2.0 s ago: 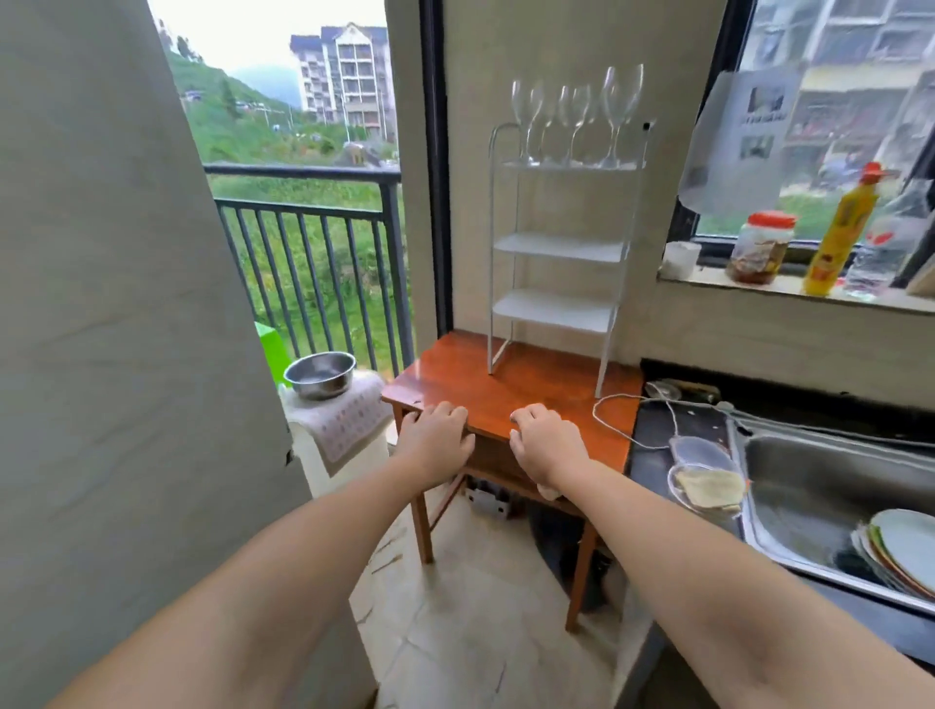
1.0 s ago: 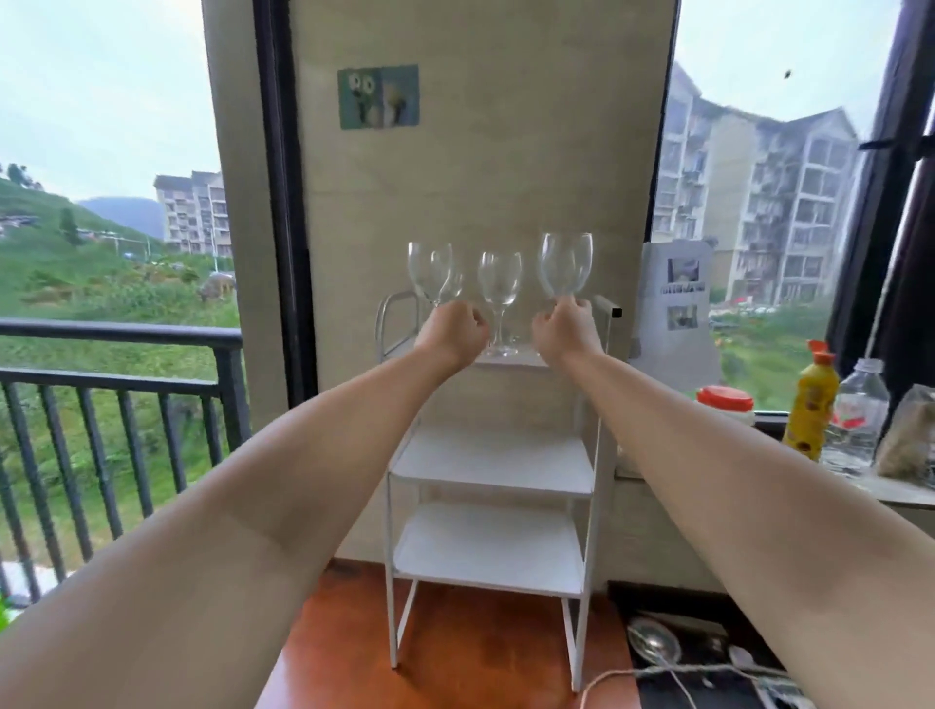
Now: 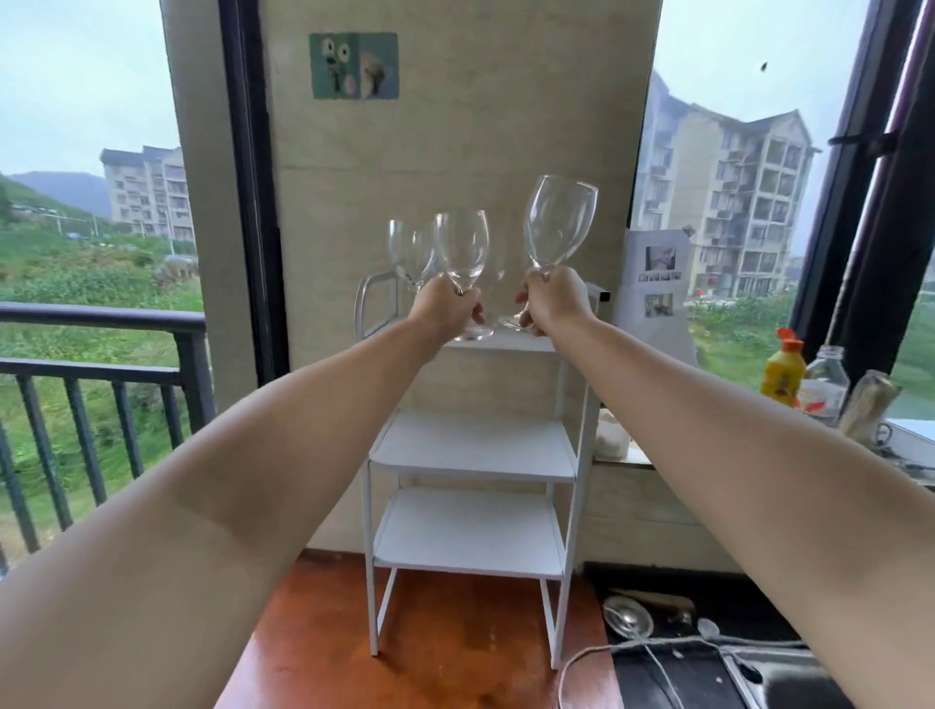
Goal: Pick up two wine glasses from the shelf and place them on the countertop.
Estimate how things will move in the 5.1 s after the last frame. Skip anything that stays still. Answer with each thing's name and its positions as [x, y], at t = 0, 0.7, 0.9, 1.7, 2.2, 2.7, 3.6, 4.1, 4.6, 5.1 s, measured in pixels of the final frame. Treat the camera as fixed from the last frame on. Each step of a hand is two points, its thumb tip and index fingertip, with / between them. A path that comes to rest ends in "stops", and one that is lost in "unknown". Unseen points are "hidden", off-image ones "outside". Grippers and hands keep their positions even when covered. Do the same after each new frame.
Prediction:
small wine glass: [462, 263] [351, 517] outside hidden hidden hidden hidden hidden hidden hidden
large wine glass: [554, 241] [503, 502] outside hidden hidden hidden hidden hidden hidden hidden
left hand: [469, 293]/[479, 320] [381, 562]/[390, 596] outside unknown
right hand: [539, 272]/[520, 295] [477, 543]/[458, 571] outside unknown

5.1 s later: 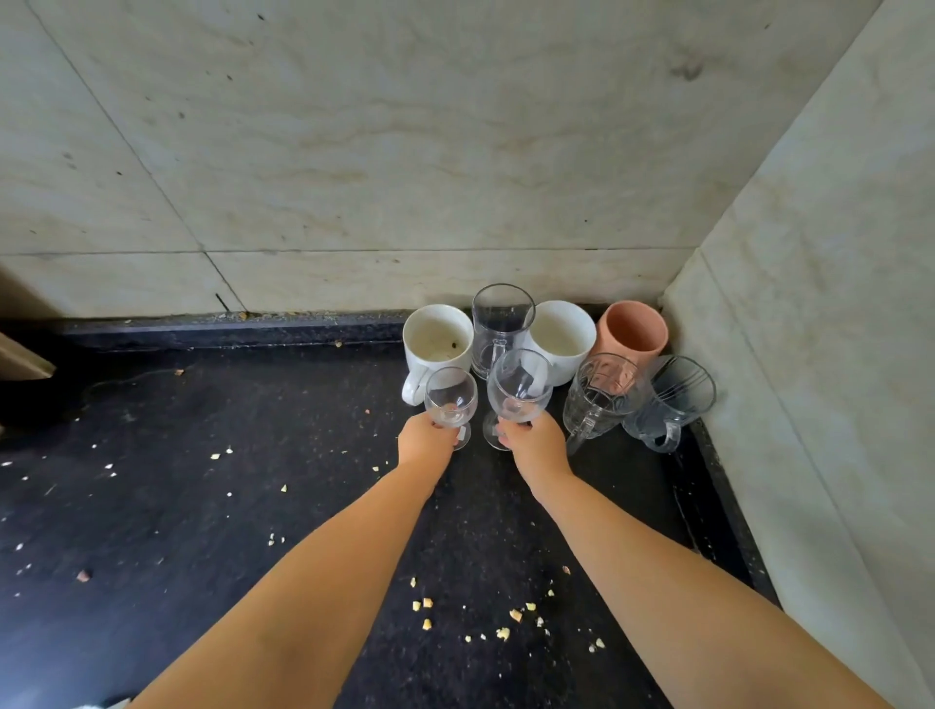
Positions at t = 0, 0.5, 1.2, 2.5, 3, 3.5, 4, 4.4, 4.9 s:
left hand: [451, 420]/[455, 425] [456, 436]/[438, 413] [383, 468]/[389, 422] unknown
right hand: [498, 416]/[499, 417] [499, 427]/[523, 404] [456, 466]/[465, 413] unknown

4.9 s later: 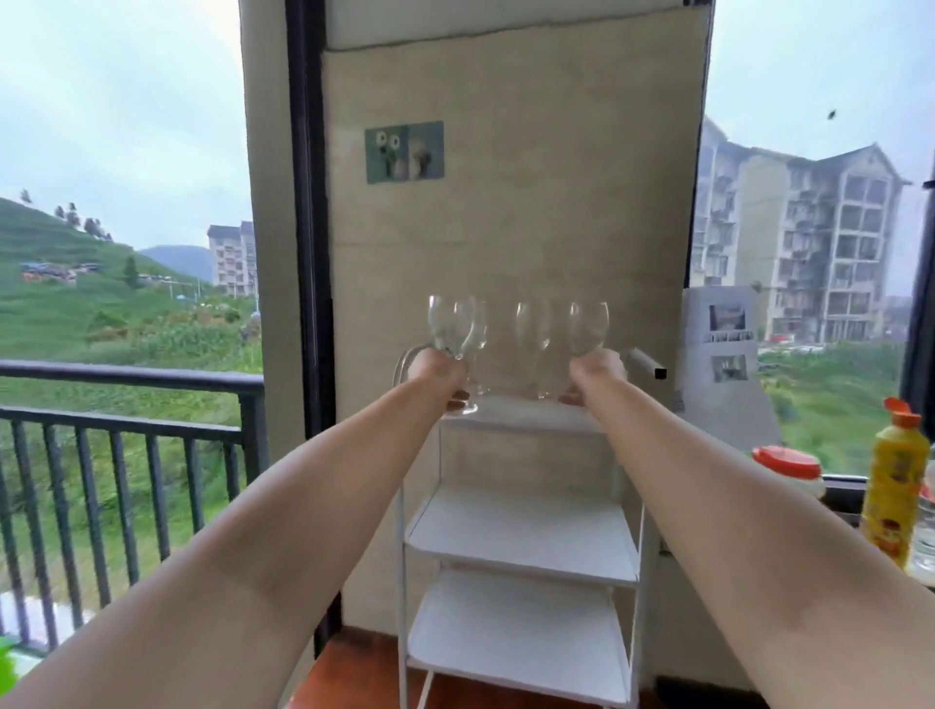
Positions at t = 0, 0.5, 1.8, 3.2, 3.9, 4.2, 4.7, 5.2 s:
medium wine glass: [453, 338] [461, 338] outside hidden hidden hidden hidden hidden
small wine glass: [587, 335] [587, 332] outside hidden hidden hidden hidden hidden
left hand: [462, 371]/[464, 367] [463, 370]/[468, 371] outside unknown
right hand: [570, 369]/[584, 363] [582, 372]/[574, 357] outside unknown

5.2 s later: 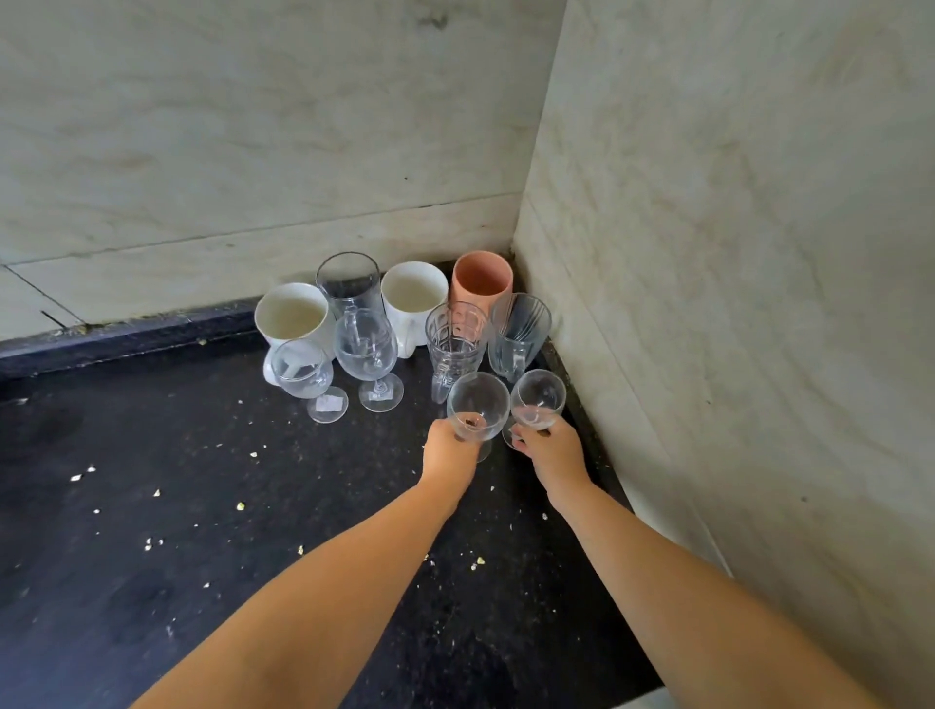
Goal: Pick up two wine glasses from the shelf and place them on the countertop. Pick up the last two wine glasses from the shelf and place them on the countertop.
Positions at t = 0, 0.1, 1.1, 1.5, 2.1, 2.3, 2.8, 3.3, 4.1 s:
left hand: [477, 430]/[491, 428] [478, 431]/[491, 428] [422, 404]/[424, 381] [334, 408]/[328, 375] outside outside unknown
right hand: [515, 427]/[513, 413] [515, 427]/[515, 413] [580, 406]/[591, 351] [450, 416]/[436, 359] outside/[118, 672] outside unknown

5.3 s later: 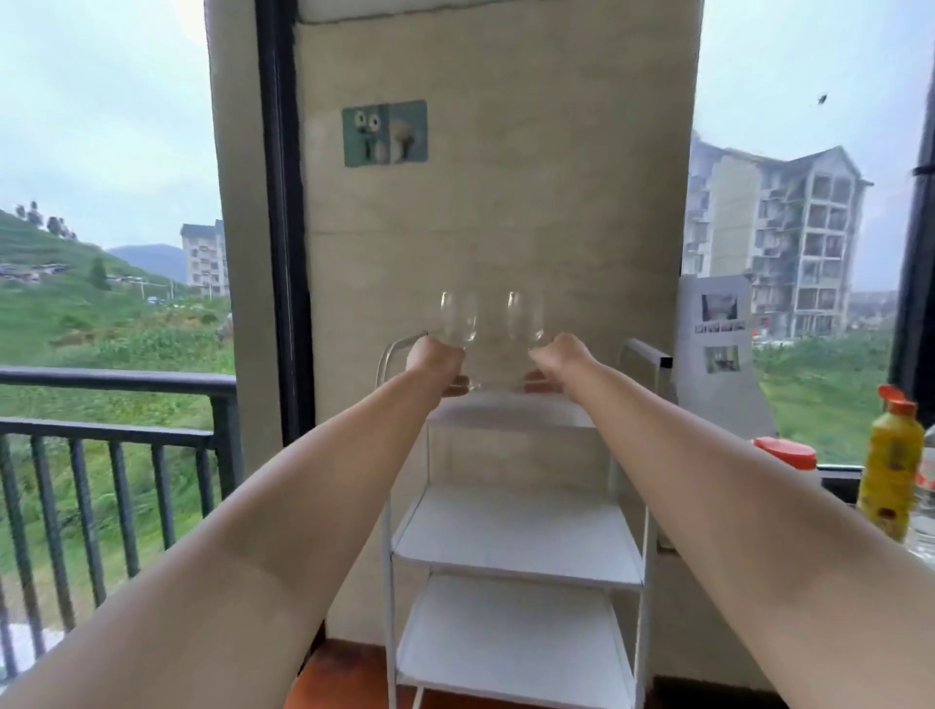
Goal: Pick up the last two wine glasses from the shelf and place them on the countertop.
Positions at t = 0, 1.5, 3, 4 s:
small wine glass: [459, 329] outside hidden hidden
small wine glass: [526, 329] outside hidden hidden
left hand: [456, 361]/[452, 350] outside unknown
right hand: [528, 353]/[519, 358] outside unknown

